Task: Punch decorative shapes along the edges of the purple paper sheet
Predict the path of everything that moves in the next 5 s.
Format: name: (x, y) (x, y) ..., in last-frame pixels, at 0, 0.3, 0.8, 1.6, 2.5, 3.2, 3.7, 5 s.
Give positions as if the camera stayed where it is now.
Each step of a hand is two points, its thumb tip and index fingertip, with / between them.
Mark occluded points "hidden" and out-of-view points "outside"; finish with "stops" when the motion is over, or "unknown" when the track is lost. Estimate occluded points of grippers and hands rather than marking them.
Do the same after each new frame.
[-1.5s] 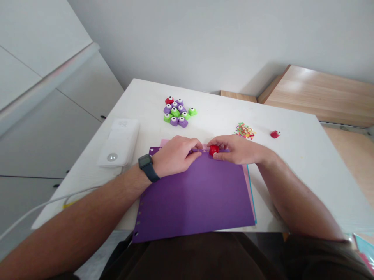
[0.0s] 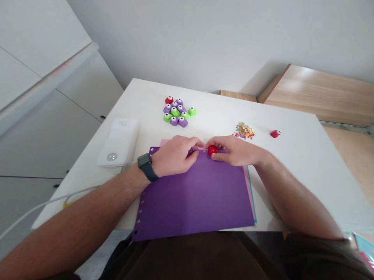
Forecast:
red craft paper punch: (213, 151) (209, 150) (210, 149) (207, 151) (207, 151) (205, 153) (206, 152) (211, 142)
left hand: (198, 152)/(204, 148) (198, 152)/(204, 146) (195, 151)/(202, 145) (196, 152)/(204, 144) (204, 157)/(206, 144) (210, 163)/(203, 150) (210, 162)/(204, 148) (200, 154)/(201, 143)
right hand: (214, 157)/(207, 151) (211, 157)/(205, 151) (212, 157)/(206, 151) (208, 157)/(205, 153) (208, 157)/(204, 153) (207, 159)/(204, 156) (207, 158)/(204, 154) (212, 148)/(206, 140)

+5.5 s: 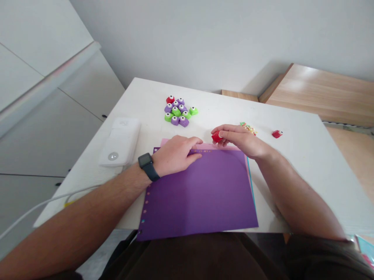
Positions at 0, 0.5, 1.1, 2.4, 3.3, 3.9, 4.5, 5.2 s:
red craft paper punch: (217, 137) (224, 131) (239, 127) (219, 145) (219, 146) (217, 149) stops
left hand: (201, 154)/(202, 144) (201, 155)/(202, 144) (201, 155)/(202, 145) (201, 154)/(203, 150) stops
right hand: (218, 133)/(213, 136) (225, 125)/(220, 134) (239, 121)/(238, 132) (220, 153)/(214, 146) (220, 153)/(214, 146) (217, 156)/(212, 149) stops

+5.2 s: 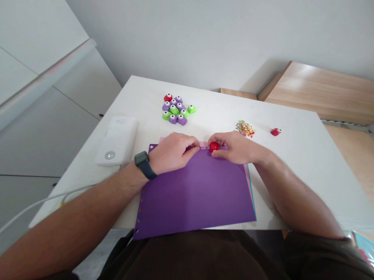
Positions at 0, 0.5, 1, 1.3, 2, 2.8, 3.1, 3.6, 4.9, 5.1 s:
left hand: (198, 148)/(199, 150) (198, 146)/(201, 146) (213, 159)/(207, 143) (219, 159)/(212, 142) (219, 161)/(211, 144) (218, 159)/(209, 145) (216, 158)/(209, 145) (215, 163)/(211, 143) (207, 148)/(208, 144) (207, 148)/(208, 147)

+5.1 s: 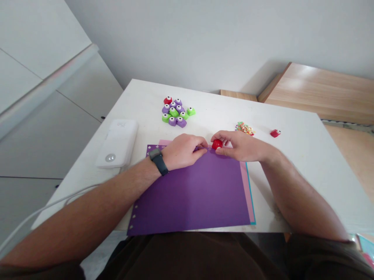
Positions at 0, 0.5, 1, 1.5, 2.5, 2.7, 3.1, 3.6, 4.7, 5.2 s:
red craft paper punch: (217, 145) (233, 128) (235, 127) (237, 126) (236, 125) (237, 126) (237, 125) (238, 128) (238, 125) (241, 125)
right hand: (218, 151)/(213, 145) (233, 132)/(229, 130) (236, 123)/(233, 131) (237, 114)/(233, 131) (234, 119)/(235, 128) (235, 119)/(235, 130) (236, 118)/(236, 128) (236, 120)/(237, 130) (236, 119)/(237, 126) (238, 120)/(240, 128)

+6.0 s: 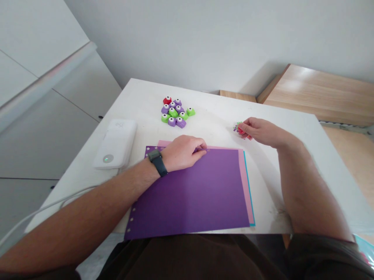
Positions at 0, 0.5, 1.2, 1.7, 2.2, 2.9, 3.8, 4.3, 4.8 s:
red craft paper punch: (241, 131) (227, 135) (217, 146) (216, 149) (216, 150) (215, 151) (215, 151) (212, 153) (212, 152)
left hand: (206, 152)/(207, 151) (206, 152)/(207, 150) (206, 150)/(208, 149) (206, 151)/(208, 150) (206, 150)/(208, 151) (206, 150)/(207, 151) (213, 156)/(210, 148) (217, 166)/(212, 150) (216, 164)/(210, 151)
right hand: (238, 125)/(241, 132) (226, 140)/(224, 136) (217, 152)/(213, 147) (215, 156)/(212, 150) (216, 158)/(212, 151) (215, 158)/(213, 154) (215, 157)/(212, 154) (215, 158)/(212, 156) (212, 158)/(213, 156)

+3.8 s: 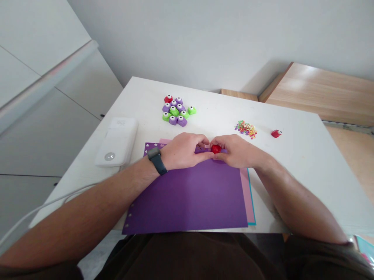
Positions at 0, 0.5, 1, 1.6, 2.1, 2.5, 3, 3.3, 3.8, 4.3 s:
red craft paper punch: (216, 149) (213, 152) (212, 151) (212, 149) (216, 143) (224, 137) (241, 129) (242, 129) (240, 128) (238, 128)
left hand: (214, 154)/(211, 146) (218, 165)/(212, 149) (217, 163)/(210, 150) (215, 164)/(210, 145) (207, 153)/(209, 140) stops
right hand: (216, 156)/(213, 153) (215, 157)/(213, 155) (213, 157)/(213, 154) (213, 156)/(212, 153) (216, 150)/(212, 145) (225, 142)/(219, 136) (239, 128)/(238, 131) (240, 125)/(240, 132) (239, 125)/(238, 131) (237, 134)/(237, 128)

